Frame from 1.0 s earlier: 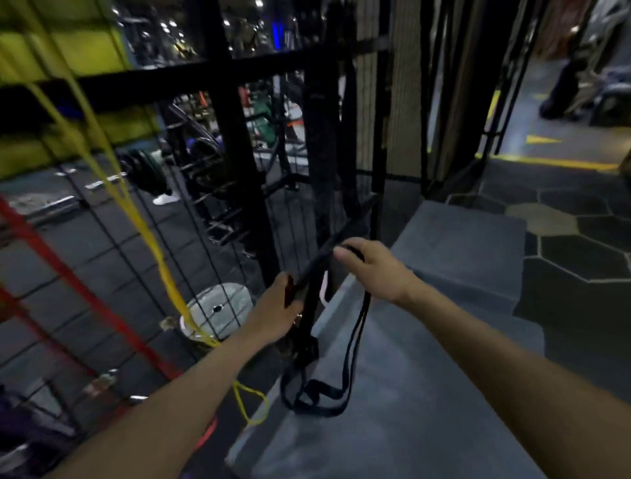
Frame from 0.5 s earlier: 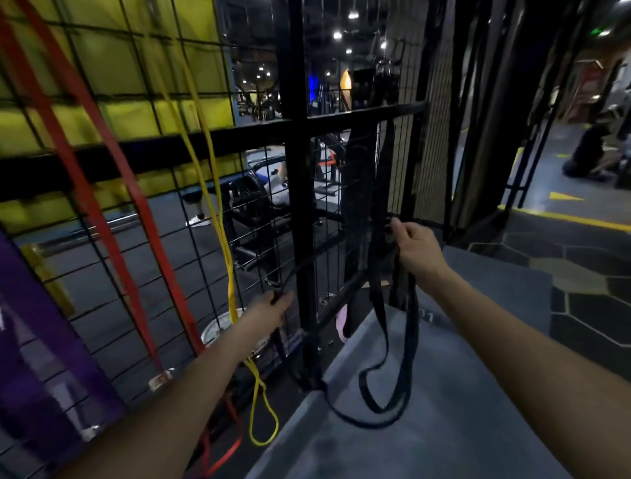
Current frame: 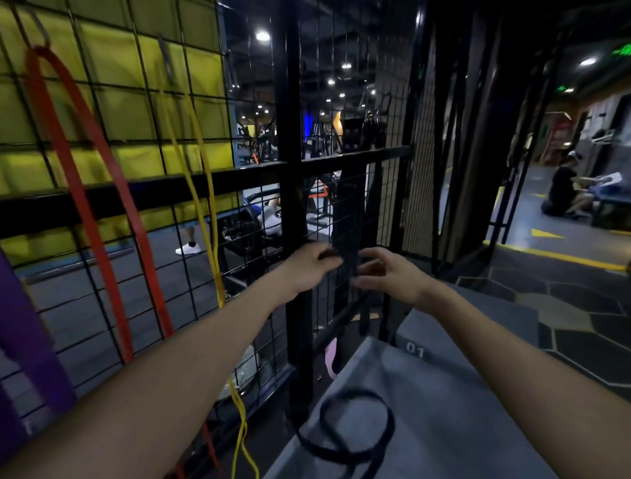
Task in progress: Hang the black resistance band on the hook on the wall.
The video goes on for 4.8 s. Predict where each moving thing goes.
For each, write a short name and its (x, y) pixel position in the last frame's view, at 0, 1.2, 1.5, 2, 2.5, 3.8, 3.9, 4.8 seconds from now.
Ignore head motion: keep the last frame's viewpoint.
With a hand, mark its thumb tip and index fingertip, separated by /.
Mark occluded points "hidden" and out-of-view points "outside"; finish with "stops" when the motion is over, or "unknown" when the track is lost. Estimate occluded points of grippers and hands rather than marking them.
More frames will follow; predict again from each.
black resistance band: (351, 375) (364, 254) (347, 226) (295, 198) (263, 168) (226, 135) stops
left hand: (342, 257)/(342, 260) (353, 161)/(352, 162) (332, 208)/(329, 204) (297, 115)/(292, 125) (270, 114)/(262, 103) (228, 60)/(229, 60) (226, 57)/(229, 56) (238, 54)/(234, 60)
right hand: (351, 282)/(354, 262) (346, 159)/(346, 166) (354, 127)/(352, 137) (302, 123)/(291, 114) (278, 88)/(267, 84) (226, 59)/(230, 66) (225, 56)/(229, 66) (229, 61)/(233, 69)

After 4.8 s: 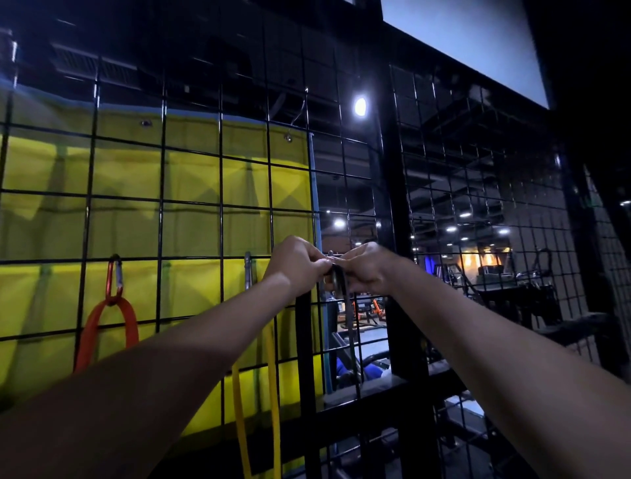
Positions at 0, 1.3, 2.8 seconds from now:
black resistance band: (306, 356) (325, 383) outside
left hand: (331, 257)/(327, 263) (346, 305)/(343, 296) (330, 425)/(330, 362)
right hand: (323, 262)/(329, 268) (328, 262)/(330, 281) (370, 418)/(361, 382)

